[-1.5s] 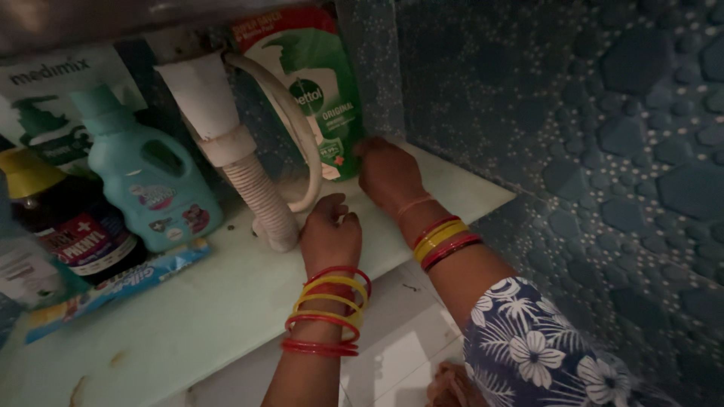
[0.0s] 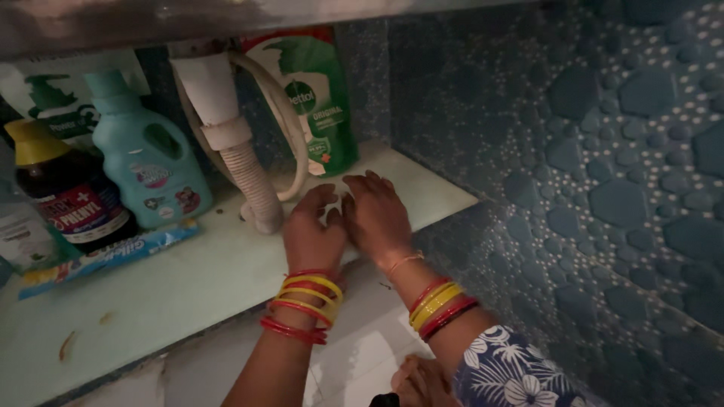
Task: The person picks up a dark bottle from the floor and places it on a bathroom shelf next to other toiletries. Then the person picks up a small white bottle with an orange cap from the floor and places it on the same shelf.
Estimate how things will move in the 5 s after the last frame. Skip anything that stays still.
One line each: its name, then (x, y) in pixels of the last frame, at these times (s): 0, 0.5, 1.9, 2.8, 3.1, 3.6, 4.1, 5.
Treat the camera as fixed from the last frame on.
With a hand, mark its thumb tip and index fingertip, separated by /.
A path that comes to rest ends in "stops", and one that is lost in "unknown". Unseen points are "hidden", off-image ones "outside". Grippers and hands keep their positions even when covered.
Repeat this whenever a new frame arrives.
left hand: (333, 213)/(332, 187) (335, 242)/(328, 210) (242, 280)/(213, 239) outside/(49, 367) outside/(51, 370) outside/(56, 366) outside/(115, 354) (316, 376)/(298, 317)
right hand: (347, 200)/(345, 180) (348, 195)/(348, 180) (292, 246)/(316, 199) (286, 258)/(297, 208) (280, 259)/(297, 210) (193, 334)/(200, 280) (197, 336)/(201, 282) (329, 369)/(311, 317)

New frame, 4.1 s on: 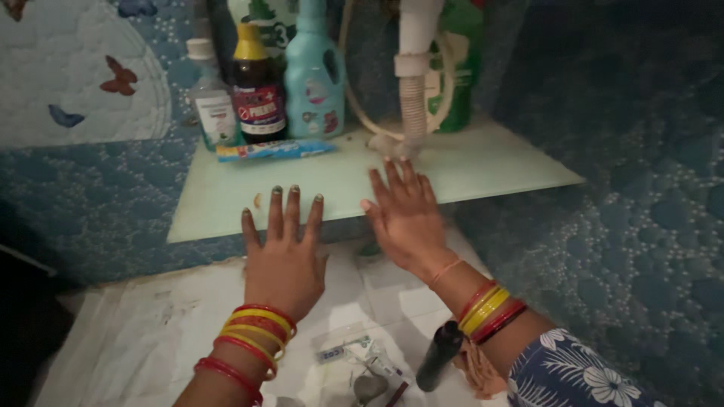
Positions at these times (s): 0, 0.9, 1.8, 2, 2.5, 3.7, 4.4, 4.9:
black shampoo bottle: (439, 356) (439, 356) (439, 356) (439, 356) (439, 356) (451, 345) (472, 329) (473, 326)
left hand: (324, 255)/(317, 197) (441, 266)/(442, 215) (465, 332)/(465, 290) (464, 354)/(456, 300) (467, 379)/(447, 314) (471, 348)/(461, 316) (487, 331)/(482, 296) (493, 330)/(486, 293)
right hand: (366, 206)/(374, 168) (448, 266)/(444, 223) (475, 327)/(466, 293) (479, 335)/(467, 303) (480, 351)/(466, 317) (478, 353)/(477, 295) (484, 361)/(478, 315) (485, 357)/(482, 314)

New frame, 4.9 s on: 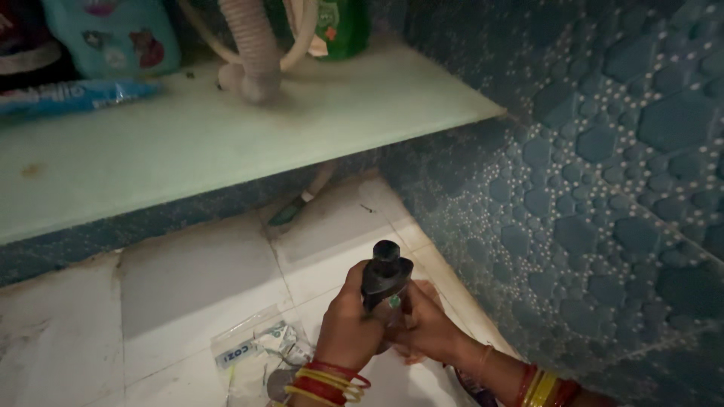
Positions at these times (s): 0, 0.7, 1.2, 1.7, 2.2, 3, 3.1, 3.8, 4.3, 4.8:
black shampoo bottle: (386, 287) (387, 272) (398, 239) (421, 180) (421, 174) (468, 2) outside outside outside outside
left hand: (385, 308)/(377, 264) (390, 292)/(377, 246) (393, 282)/(367, 219) (408, 241)/(388, 171) (410, 231)/(389, 179) (431, 131)/(388, 39) (422, 131)/(376, 40) (328, 161)/(330, 89) (314, 164)/(317, 108) (347, 155)/(322, 102)
right hand: (386, 333)/(383, 282) (383, 320)/(381, 268) (389, 279)/(396, 223) (394, 235)/(407, 176) (393, 236)/(407, 172) (408, 107)/(427, 41) (407, 86)/(426, 16) (369, 35)/outside (369, 22)/outside (362, 60)/(389, 11)

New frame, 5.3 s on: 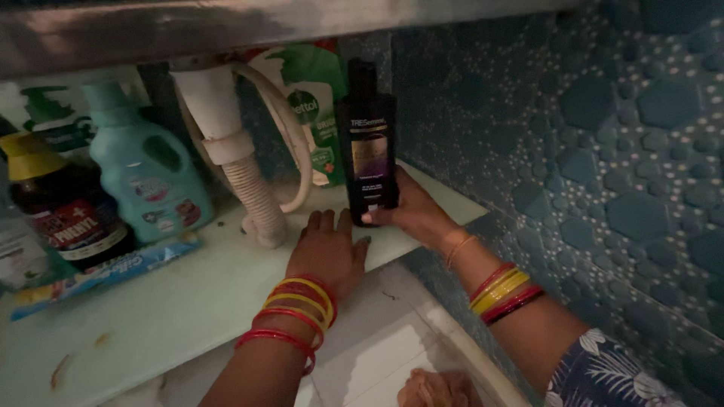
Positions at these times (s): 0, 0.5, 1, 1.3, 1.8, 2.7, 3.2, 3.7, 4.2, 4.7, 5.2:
black shampoo bottle: (369, 150) (380, 134) (381, 126) (379, 124) (376, 120) stops
left hand: (362, 242)/(344, 213) (358, 243)/(337, 218) (360, 243)/(342, 220) (362, 245)/(342, 223) stops
right hand: (364, 218)/(371, 168) (375, 196)/(379, 157) (377, 184)/(388, 147) (377, 179)/(384, 141) (374, 173)/(393, 134) (377, 171)/(397, 131) (375, 174)/(413, 125) (374, 173)/(406, 127) (374, 174)/(396, 124) (375, 176)/(395, 120) (382, 170)/(389, 127)

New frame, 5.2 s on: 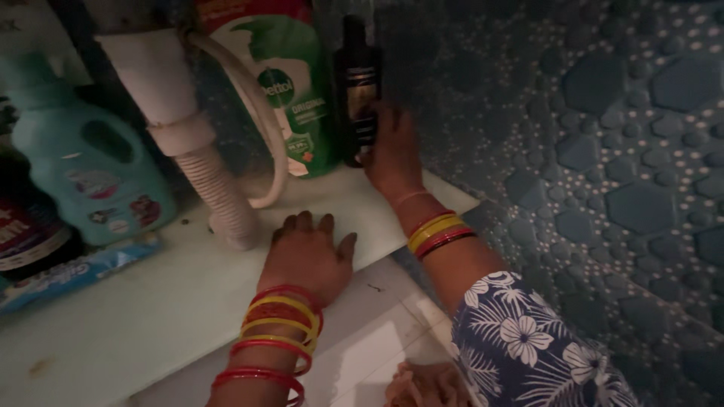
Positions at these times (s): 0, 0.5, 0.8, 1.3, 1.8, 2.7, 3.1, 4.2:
left hand: (348, 236)/(326, 219) (351, 238)/(327, 216) (351, 237)/(326, 221) (347, 237)/(325, 223) (340, 238)/(325, 227) (274, 336)/(254, 279) (278, 321)/(246, 269) (263, 275)/(217, 257)
right hand: (366, 156)/(374, 108) (363, 164)/(374, 121) (364, 163)/(370, 130) (346, 174)/(346, 155) (361, 199)/(347, 182) (360, 196)/(353, 189) (361, 196)/(354, 189) (342, 183)/(346, 153)

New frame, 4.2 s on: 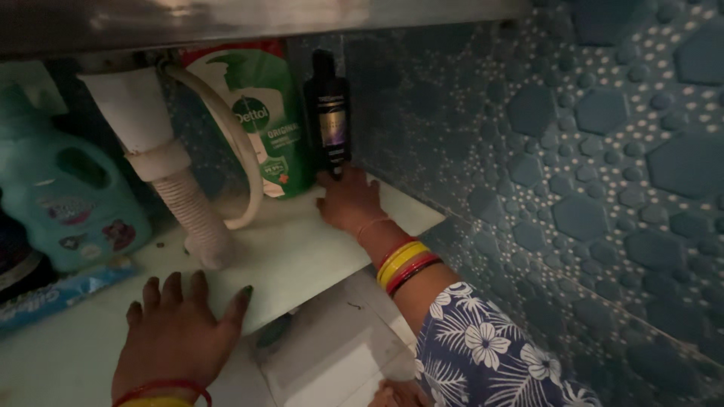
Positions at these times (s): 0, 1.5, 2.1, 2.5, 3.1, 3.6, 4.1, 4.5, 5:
left hand: (240, 293)/(194, 278) (194, 273)/(179, 261) (194, 272)/(184, 261) (185, 278)/(179, 267) (188, 268)/(181, 253) (190, 273)/(180, 257) stops
right hand: (318, 203)/(321, 175) (327, 196)/(326, 176) (329, 190)/(330, 181) (327, 167)/(361, 128) (330, 174)/(337, 152) (330, 174)/(339, 146) (332, 177)/(342, 149) (332, 175)/(339, 159) (284, 250)/(287, 212)

